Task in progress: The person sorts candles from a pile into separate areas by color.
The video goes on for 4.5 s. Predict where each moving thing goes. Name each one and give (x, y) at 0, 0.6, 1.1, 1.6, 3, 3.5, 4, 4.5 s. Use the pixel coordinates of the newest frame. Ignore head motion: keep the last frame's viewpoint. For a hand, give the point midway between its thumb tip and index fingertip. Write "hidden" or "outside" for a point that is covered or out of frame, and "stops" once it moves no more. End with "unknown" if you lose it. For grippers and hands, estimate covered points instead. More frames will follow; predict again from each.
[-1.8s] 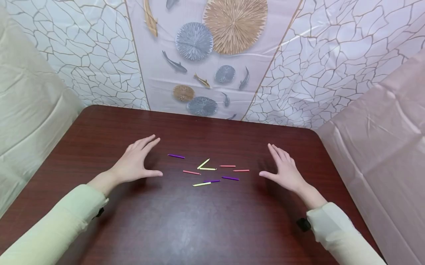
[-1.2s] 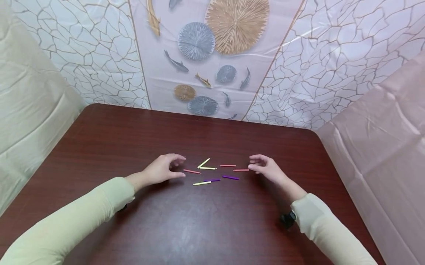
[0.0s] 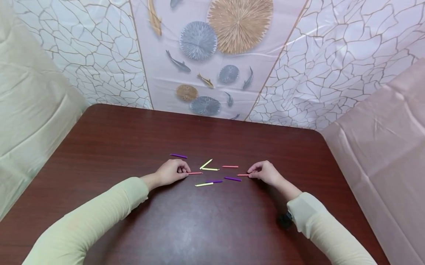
pink candle: (244, 175) (244, 174) (244, 168) (250, 152) stops
right hand: (252, 174) (252, 175) (253, 170) (258, 155) (252, 158) (243, 178) stops

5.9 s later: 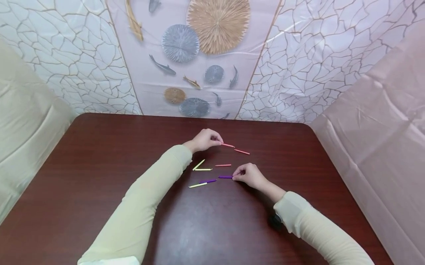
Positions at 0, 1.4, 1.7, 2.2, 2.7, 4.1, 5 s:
pink candle: (227, 145) (237, 146) stops
purple candle: (226, 177) (226, 178) (226, 178) (226, 178) (225, 178) (225, 177) (219, 160)
left hand: (226, 144) (236, 146) (235, 144) (224, 136) (199, 159) (196, 185) (196, 184)

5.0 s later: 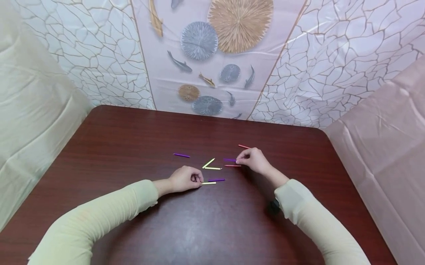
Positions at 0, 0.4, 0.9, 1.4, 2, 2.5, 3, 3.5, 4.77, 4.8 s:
purple candle: (230, 160) (221, 146) (213, 145) stops
yellow candle: (208, 183) (208, 184) (208, 184) (208, 184) (208, 184) (208, 184) (208, 183) (208, 183) (184, 138) (184, 138)
left hand: (206, 183) (206, 183) (206, 184) (206, 184) (206, 183) (206, 183) (206, 183) (206, 183) (182, 139) (182, 138)
right hand: (240, 161) (231, 147) (224, 145) (222, 147) (227, 143) (239, 158) (240, 167) stops

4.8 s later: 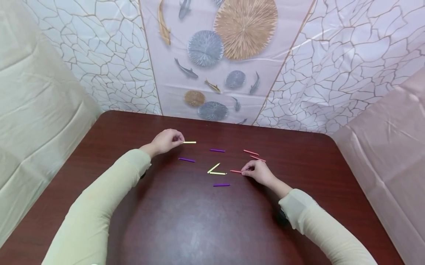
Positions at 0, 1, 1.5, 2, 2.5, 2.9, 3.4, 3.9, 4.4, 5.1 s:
pink candle: (237, 172) (237, 172) (237, 172) (237, 172) (237, 172) (237, 172) (249, 157) (253, 158) (255, 161) (256, 162)
left hand: (187, 142) (184, 148) (190, 145) (191, 157) (189, 160) stops
right hand: (246, 172) (246, 172) (246, 172) (246, 172) (246, 172) (246, 172) (258, 158) (262, 159) (264, 162) (261, 159)

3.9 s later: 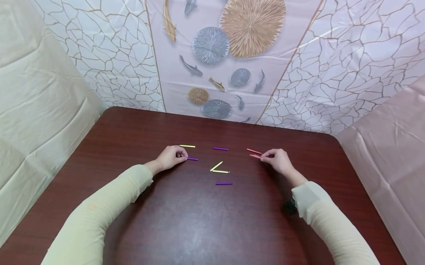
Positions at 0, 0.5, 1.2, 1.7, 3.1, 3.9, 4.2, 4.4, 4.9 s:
purple candle: (192, 159) (192, 159) (192, 159) (192, 159) (191, 160) (209, 141) (215, 141) (217, 142) (218, 144)
left hand: (192, 158) (191, 158) (191, 158) (192, 158) (190, 159) (208, 141) (214, 140) (216, 141) (218, 143)
right hand: (265, 158) (267, 161) (264, 158) (246, 162) (233, 183) stops

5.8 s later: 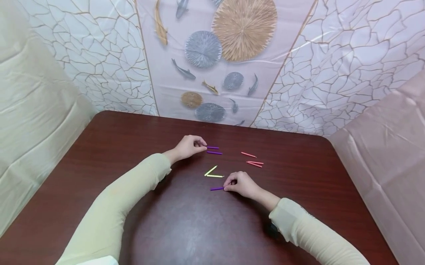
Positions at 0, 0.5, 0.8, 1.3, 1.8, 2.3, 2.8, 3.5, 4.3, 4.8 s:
purple candle: (218, 189) (218, 189) (217, 188) (218, 188) (218, 188) (218, 188) (218, 189) (219, 179) (219, 157) (216, 153)
left hand: (210, 147) (208, 167) (211, 171) (210, 170) (210, 172) (209, 172) (209, 172) (209, 172) (206, 173) (204, 173)

